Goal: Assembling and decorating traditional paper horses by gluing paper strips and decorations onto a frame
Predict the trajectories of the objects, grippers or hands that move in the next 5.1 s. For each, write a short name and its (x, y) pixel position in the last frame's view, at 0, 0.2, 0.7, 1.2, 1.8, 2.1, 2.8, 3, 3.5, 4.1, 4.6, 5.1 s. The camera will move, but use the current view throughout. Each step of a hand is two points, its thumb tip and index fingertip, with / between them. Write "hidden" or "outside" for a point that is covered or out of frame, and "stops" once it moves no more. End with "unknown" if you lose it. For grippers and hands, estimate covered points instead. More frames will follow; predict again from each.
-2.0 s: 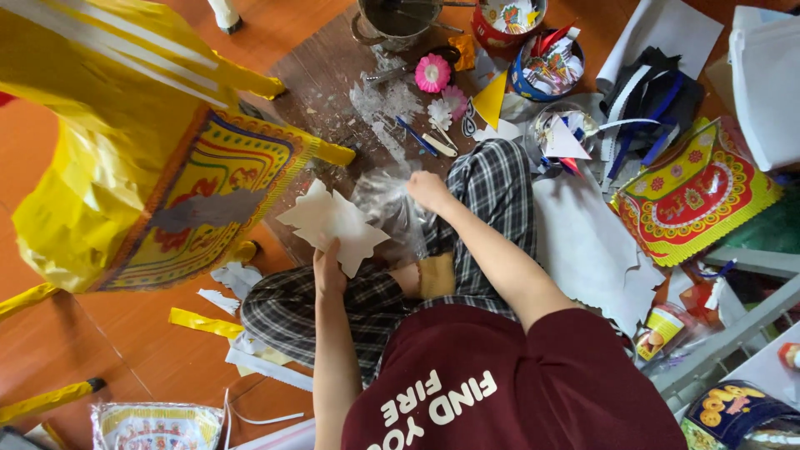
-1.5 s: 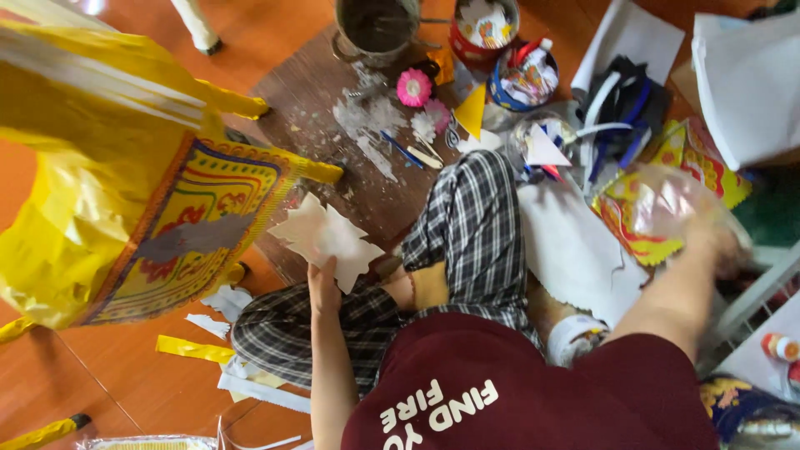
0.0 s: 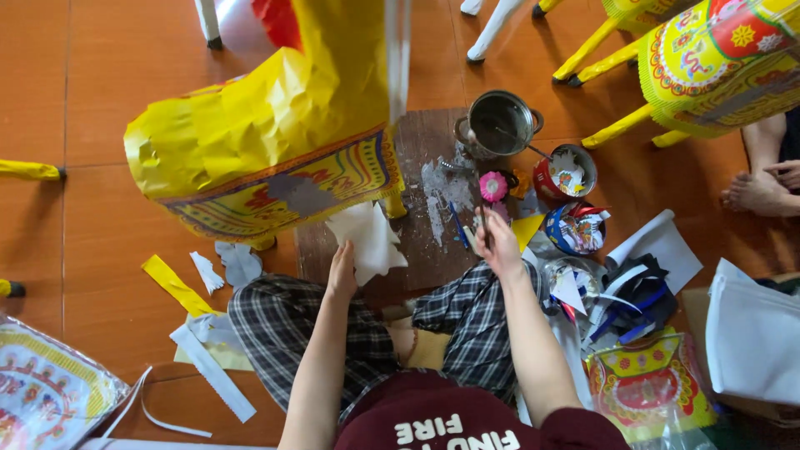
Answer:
pink and green paper saddle cutout with white back: (368, 240) (371, 238) (367, 238) (363, 232) (359, 229) (359, 232) (363, 229) (364, 225) (367, 223) (368, 218) (379, 239) (328, 254)
thin glue spreading stick: (484, 222) (446, 279) (349, 232) (356, 245) (393, 275) (389, 256) (378, 218) (351, 211) (388, 207) (521, 146) (519, 167) hidden
left hand: (352, 232)/(345, 236) (357, 239)/(356, 242) (357, 243)/(360, 246) (356, 247)/(354, 251) (343, 239)/(342, 248) (346, 245)/(344, 254) (354, 245)/(345, 250) (347, 246)/(350, 247) (345, 244)/(350, 229) (351, 234)/(349, 233) (354, 280)/(353, 271) (286, 278)/(287, 283)
right hand: (487, 214)/(480, 209) (456, 274)/(452, 273) (380, 256)/(373, 239) (397, 265)/(385, 253) (419, 299)/(411, 292) (416, 278)/(410, 263) (407, 249)/(393, 229) (380, 239)/(363, 221) (404, 239)/(397, 214) (516, 190)/(521, 172) (435, 233)/(425, 213) (360, 241)/(377, 247)

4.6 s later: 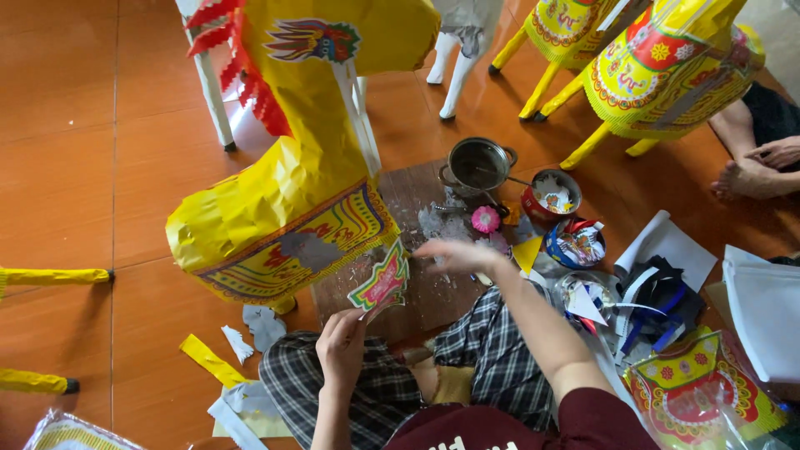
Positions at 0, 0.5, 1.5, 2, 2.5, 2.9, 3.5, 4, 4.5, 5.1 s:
yellow paper horse with red mane: (294, 200) (294, 200) (294, 200) (294, 200) (294, 200) (294, 200) (294, 200) (294, 200) (294, 200) (312, 215)
pink and green paper saddle cutout with white back: (381, 283) (308, 327) (268, 205) (261, 208) (270, 205) (266, 202) (268, 196) (272, 191) (240, 226) (240, 226)
left hand: (364, 321)/(361, 312) (303, 325)/(304, 328) (257, 190)/(258, 186) (300, 233)/(249, 199) (303, 239)/(245, 191) (303, 238)/(245, 190) (298, 243)/(241, 188) (268, 246)/(240, 181) (242, 330)/(219, 327) (395, 288)/(380, 281)
right hand: (431, 269)/(418, 253) (363, 282)/(379, 285) (313, 182)/(315, 180) (316, 180)/(316, 174) (231, 172)/(242, 164) (235, 163)/(255, 153) (323, 225)/(291, 173) (329, 209)/(294, 168) (417, 243)/(426, 242) (395, 261)/(385, 243)

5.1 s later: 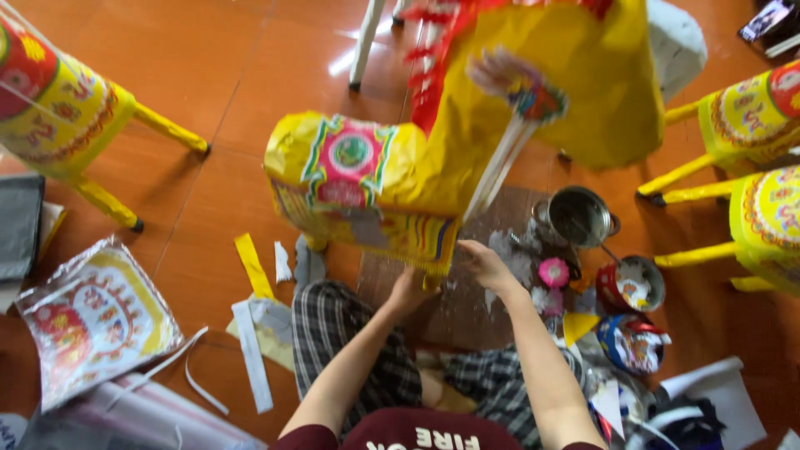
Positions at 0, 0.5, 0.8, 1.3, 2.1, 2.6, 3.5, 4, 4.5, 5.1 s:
yellow paper horse with red mane: (406, 181) (409, 179) (466, 105) (483, 122) (455, 165) stops
yellow and red scalloped paper panel with white back: hidden hidden hidden hidden hidden hidden outside outside outside (551, 355)
stack of yellow and red paper panels with white backs: hidden hidden hidden hidden outside outside outside outside outside (542, 400)
left hand: (440, 287)/(430, 274) (430, 297)/(423, 295) (398, 235)/(394, 221) (381, 220)/(381, 205) (388, 273)/(385, 266) (413, 275)/(410, 268) (413, 277)/(409, 273) (417, 280)/(413, 275) (418, 278)/(417, 274) (474, 289)/(479, 305)
right hand: (455, 263)/(455, 242) (460, 199)/(466, 184) (467, 202)/(481, 188) (460, 225)/(474, 222) (494, 311)/(495, 310) outside outside (542, 449)/outside outside (515, 392)/(504, 403)

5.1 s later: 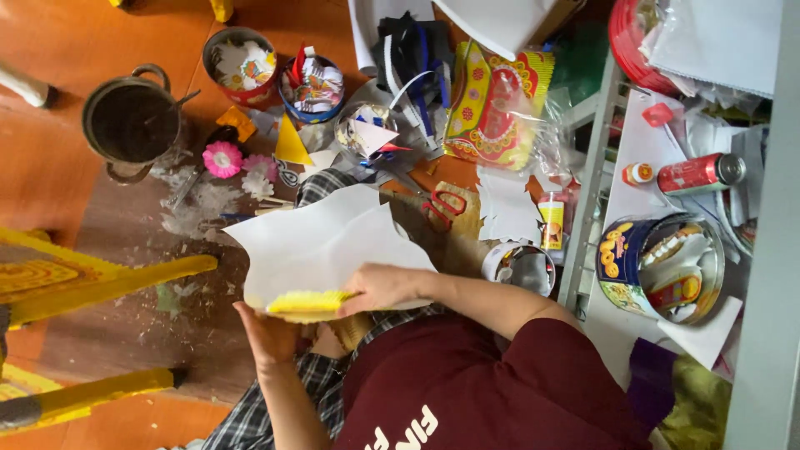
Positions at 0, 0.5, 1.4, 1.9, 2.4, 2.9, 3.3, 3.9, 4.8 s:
thin glue spreading stick: hidden hidden hidden hidden (84, 177) (104, 215) (193, 312) (195, 328) (195, 421)
yellow and red scalloped paper panel with white back: (306, 244) (325, 257) (236, 339) (211, 359) (215, 366) (202, 379) (201, 377) (213, 378) (227, 343)
stack of yellow and red paper panels with white backs: (350, 273) (414, 158) outside outside stops
left hand: (231, 302)/(259, 279) (279, 298)/(282, 295) (234, 400)/(221, 387) (223, 405)/(206, 392) (223, 398)/(221, 390) (214, 411)/(184, 425) (220, 406)/(186, 418) (234, 404)/(204, 413) (235, 381)/(228, 383)
right hand: (338, 309)/(354, 306) (464, 117)/(459, 103) outside (339, 58)/(318, 36) (158, 163)/(141, 155) (175, 188)/(169, 191) (267, 257)/(250, 263) (271, 290)/(245, 286) (254, 366)/(241, 371)

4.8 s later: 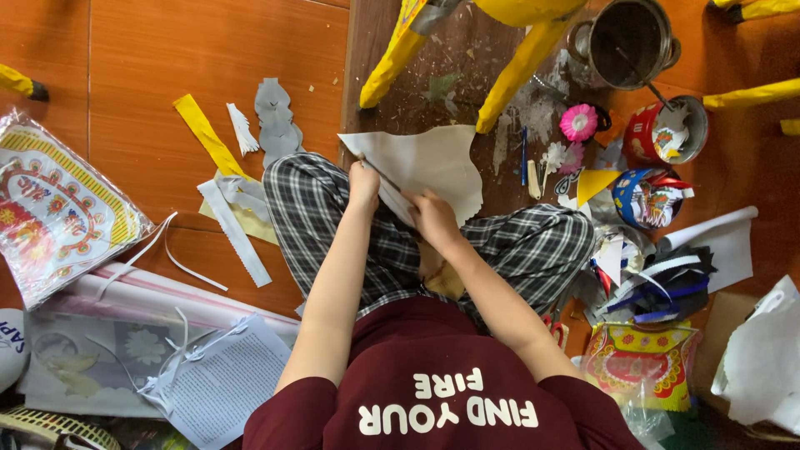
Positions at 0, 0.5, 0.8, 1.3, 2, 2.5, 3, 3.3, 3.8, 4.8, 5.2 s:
thin glue spreading stick: (386, 181) (402, 207) (497, 184) (530, 167) (680, 62) hidden hidden hidden hidden hidden hidden
yellow and red scalloped paper panel with white back: (422, 172) (423, 166) (424, 165) (428, 161) (439, 176) (450, 195) (431, 190) (400, 199) (420, 220) (440, 200) (445, 204)
left hand: (372, 174)/(362, 162) (370, 171)/(366, 154) (371, 178)/(365, 149) (378, 181)/(370, 146) (391, 173)/(394, 150) (445, 194)/(445, 164) (388, 140)/(397, 128) (399, 139)/(408, 123) (399, 140)/(416, 136) (385, 132)/(388, 141) (381, 131)/(385, 139)
right hand: (410, 209)/(402, 194) (437, 245)/(425, 230) (524, 211)/(520, 209) (551, 171)/(549, 173) (673, 88)/(675, 90) (448, 140)/(456, 134) (418, 198)/(420, 189) (405, 232)/(401, 222) (444, 221)/(432, 216) (492, 179)/(492, 176) (512, 173)/(504, 177)

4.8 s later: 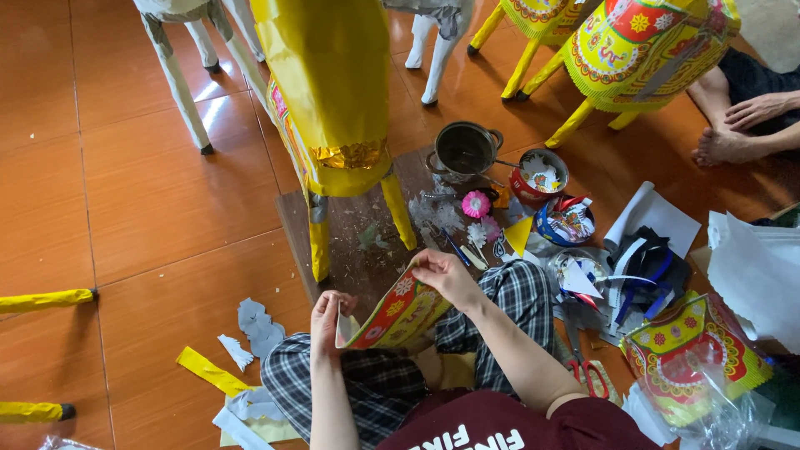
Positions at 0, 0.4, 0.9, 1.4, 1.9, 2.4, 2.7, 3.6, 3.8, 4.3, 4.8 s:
yellow and red scalloped paper panel with white back: (394, 312) (395, 311) (402, 305) (405, 304) (405, 303) (399, 292) stops
left hand: (332, 293)/(338, 298) (327, 292)/(333, 296) (322, 289)/(328, 292) (326, 287)/(331, 292) (326, 289)/(332, 293) (315, 280)/(321, 284) stops
right hand: (410, 274)/(408, 272) (418, 261)/(415, 267) (425, 252)/(420, 257) (425, 251)/(422, 256) (422, 250)/(419, 256) (428, 237)/(423, 240) (428, 238)/(424, 242) (427, 237)/(424, 242) (427, 235)/(424, 240) stops

